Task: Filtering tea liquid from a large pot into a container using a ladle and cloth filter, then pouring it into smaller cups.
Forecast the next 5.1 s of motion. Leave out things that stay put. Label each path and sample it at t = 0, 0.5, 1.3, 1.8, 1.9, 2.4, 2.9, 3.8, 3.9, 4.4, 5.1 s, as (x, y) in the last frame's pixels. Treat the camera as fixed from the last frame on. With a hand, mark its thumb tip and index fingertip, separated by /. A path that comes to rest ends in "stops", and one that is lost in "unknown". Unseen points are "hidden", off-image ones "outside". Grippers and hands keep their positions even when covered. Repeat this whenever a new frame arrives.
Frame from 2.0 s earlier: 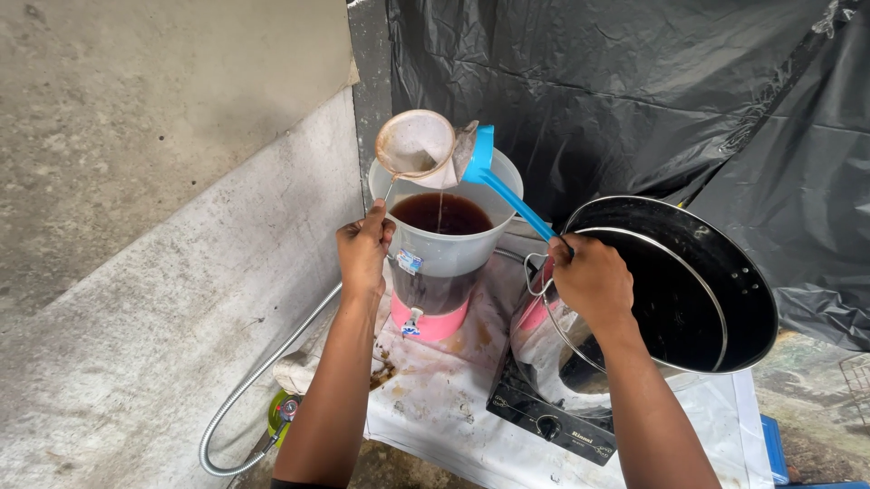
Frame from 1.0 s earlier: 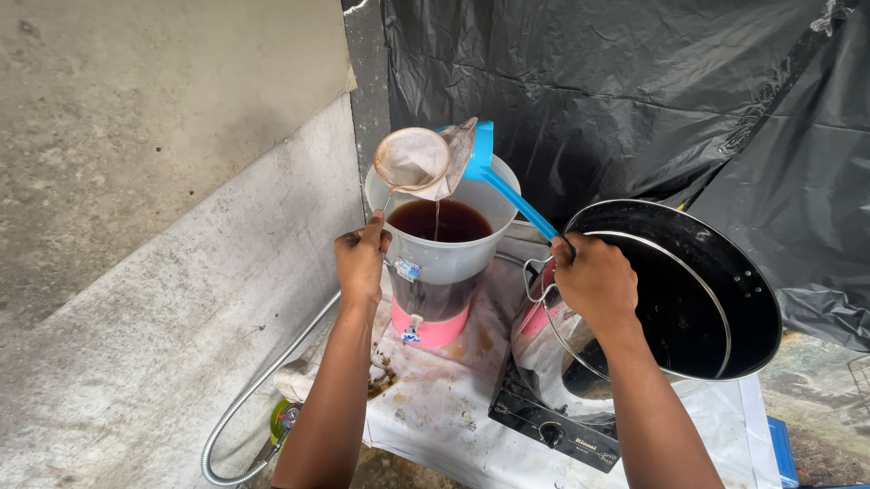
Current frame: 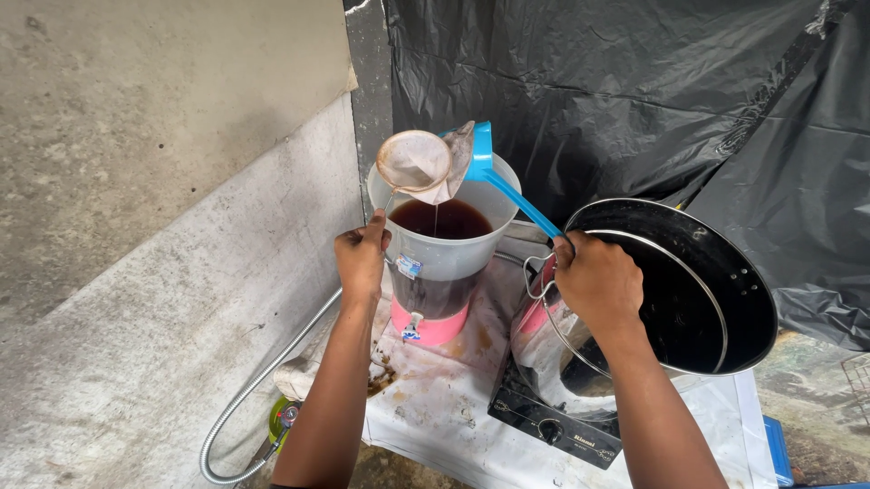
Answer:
cloth filter with wire handle: (416, 164) (410, 152) (409, 158) (411, 161) (410, 159) (392, 157) (396, 169) (412, 159) (417, 160) (417, 175) (395, 233)
blue plastic ladle: (488, 174) (493, 172) (482, 197) (498, 194) (502, 190) (503, 188) (504, 197) (480, 205) (474, 204) (461, 214) (446, 208)
left hand: (379, 216)/(385, 248) (372, 210)/(380, 247) (380, 216)/(388, 253) (383, 217)/(389, 258) (380, 216)/(385, 257) (366, 226)/(370, 269) (362, 240)/(364, 284) (374, 223)/(381, 266) (379, 222)/(386, 263) (378, 237)/(386, 275) (386, 313)/(407, 353)
right hand: (559, 248)/(561, 246) (566, 247)/(575, 249) (558, 272)/(567, 264) (567, 275)/(578, 267) (571, 275)/(583, 265) (572, 276)/(585, 264) (578, 284)/(591, 273) (548, 272)/(556, 261) (539, 268)/(545, 257) (508, 249)/(527, 218) (403, 324)/(381, 314)

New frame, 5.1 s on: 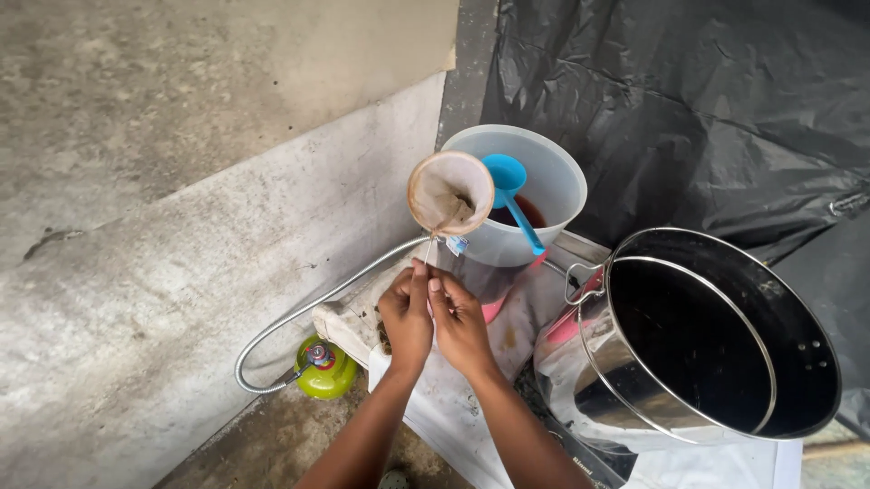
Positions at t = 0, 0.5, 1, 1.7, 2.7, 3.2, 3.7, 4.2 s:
cloth filter with wire handle: (450, 194) (406, 240) (385, 309) (379, 320) (380, 313) (395, 329) (401, 316) (398, 313)
left hand: (422, 265)/(431, 306) (378, 328)/(402, 369) (353, 379)/(383, 397) (368, 391)/(362, 376) (344, 339)/(339, 368) (361, 335)/(348, 361) (370, 332)/(362, 358) (396, 350)/(382, 376)
right hand: (434, 278)/(417, 265) (386, 327)/(369, 326) (364, 369)/(357, 381) (360, 369)/(357, 368) (419, 357)/(412, 356) (408, 344)/(410, 339) (437, 327)/(436, 326) (411, 293)/(411, 290)

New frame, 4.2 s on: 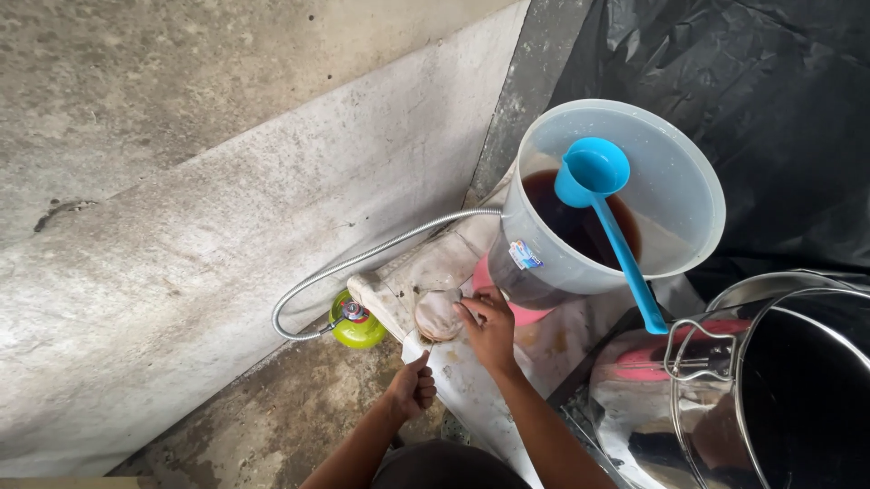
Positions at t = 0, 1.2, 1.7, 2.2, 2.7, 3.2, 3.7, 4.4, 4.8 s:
cloth filter with wire handle: (438, 315) (426, 310) (440, 307) (422, 312) (419, 308) (427, 311) (440, 302) stops
left hand: (430, 347)/(413, 375) (424, 344)/(422, 365) (435, 356)/(440, 378) (407, 357)/(421, 358) (415, 353)/(417, 357) (422, 355)/(420, 360) (428, 369)/(424, 375) (427, 353)/(425, 353) (427, 353)/(426, 354)
right hand: (455, 305)/(456, 301) (438, 348)/(426, 354) (437, 342)/(431, 351) (438, 340)/(436, 353) (438, 337)/(437, 352) (445, 340)/(445, 355) (456, 336)/(450, 349) (458, 335)/(455, 351) (460, 330)/(460, 346)

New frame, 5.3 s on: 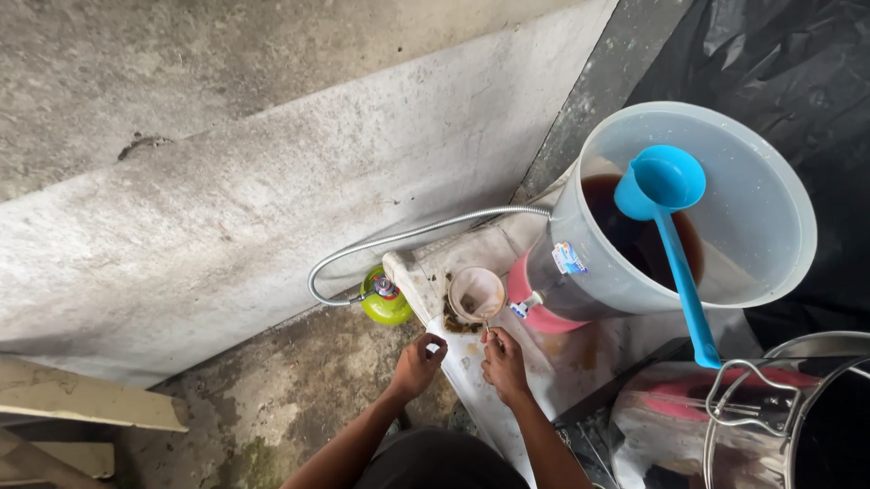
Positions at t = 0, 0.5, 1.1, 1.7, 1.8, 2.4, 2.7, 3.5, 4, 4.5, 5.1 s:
cloth filter with wire handle: (476, 295) (475, 294) (473, 291) (478, 287) (478, 289) (483, 296) (480, 299) (472, 298) (468, 300) (495, 294) (479, 298)
left hand: (446, 347)/(444, 347) (445, 347)/(444, 348) (446, 321)/(446, 311) (451, 286)/(455, 289) (452, 282)/(458, 288) (465, 293)/(464, 283) (463, 296)/(465, 293) (450, 304)/(452, 308) (456, 302)/(464, 300) (466, 282)/(463, 281) (455, 271)/(453, 277)
right hand: (489, 328)/(485, 345) (488, 330)/(486, 346) (489, 331)/(485, 349) (497, 329)/(490, 345) (497, 330)/(491, 348) (506, 337)/(503, 355) (505, 341)/(500, 358) (496, 340)/(496, 355) (492, 342)/(490, 357) (512, 337)/(506, 352) (503, 343)/(498, 357)

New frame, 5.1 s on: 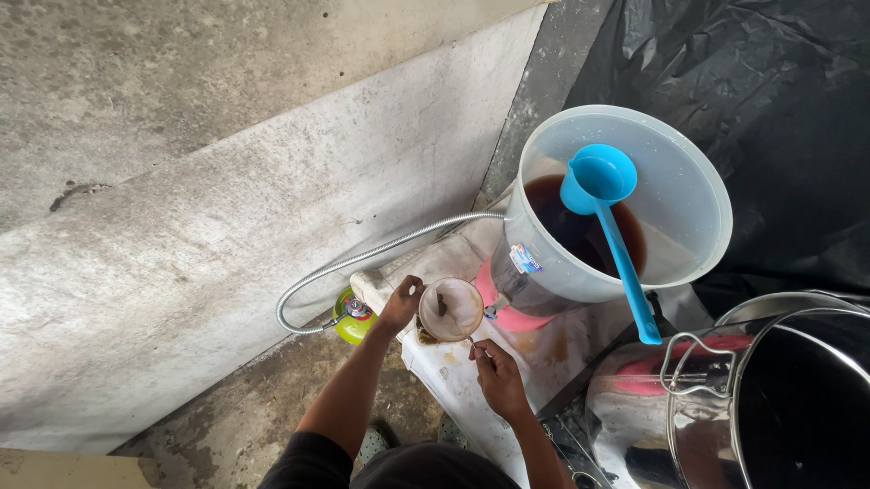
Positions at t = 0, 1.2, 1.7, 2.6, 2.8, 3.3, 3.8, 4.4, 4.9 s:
left hand: (424, 284)/(423, 291) (430, 309)/(432, 294) (428, 314)/(429, 305) (428, 293)/(431, 295) (427, 294)/(432, 300) (440, 325)/(442, 317) (443, 322)/(443, 311) (444, 332)/(444, 318) (430, 313)/(426, 307)

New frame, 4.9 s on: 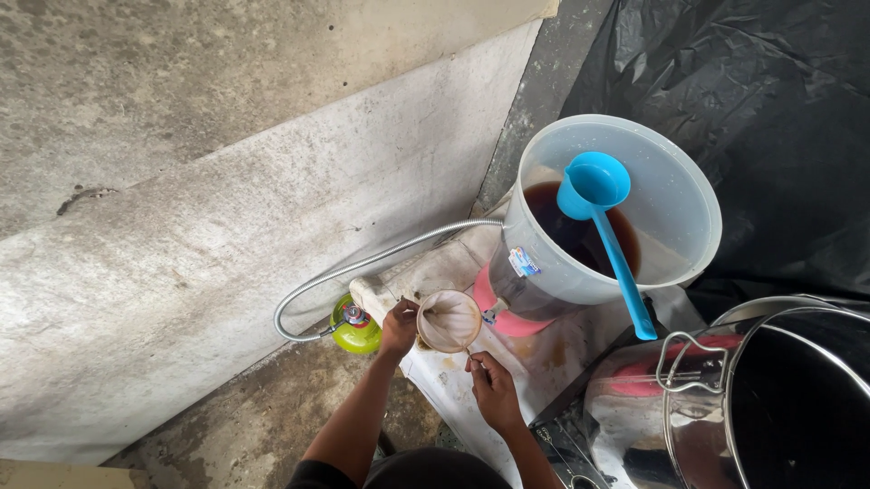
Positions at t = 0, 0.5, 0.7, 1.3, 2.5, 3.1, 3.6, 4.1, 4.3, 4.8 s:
cloth filter with wire handle: (449, 321) (449, 320) (448, 318) (445, 320) (442, 318) (451, 303) (458, 295) stops
left hand: (427, 316)/(423, 311) (433, 312)/(423, 303) (436, 317)/(437, 305) (429, 308)/(430, 307) (441, 323)/(436, 301) (429, 321)/(428, 309) (438, 322)/(424, 298) (444, 319)/(427, 296) (442, 319)/(428, 299) (437, 310)/(424, 294)
right hand: (472, 361)/(469, 376) (472, 362)/(469, 375) (473, 359)/(470, 374) (472, 360)/(469, 374) (467, 358)/(465, 370) (474, 342)/(470, 358) stops

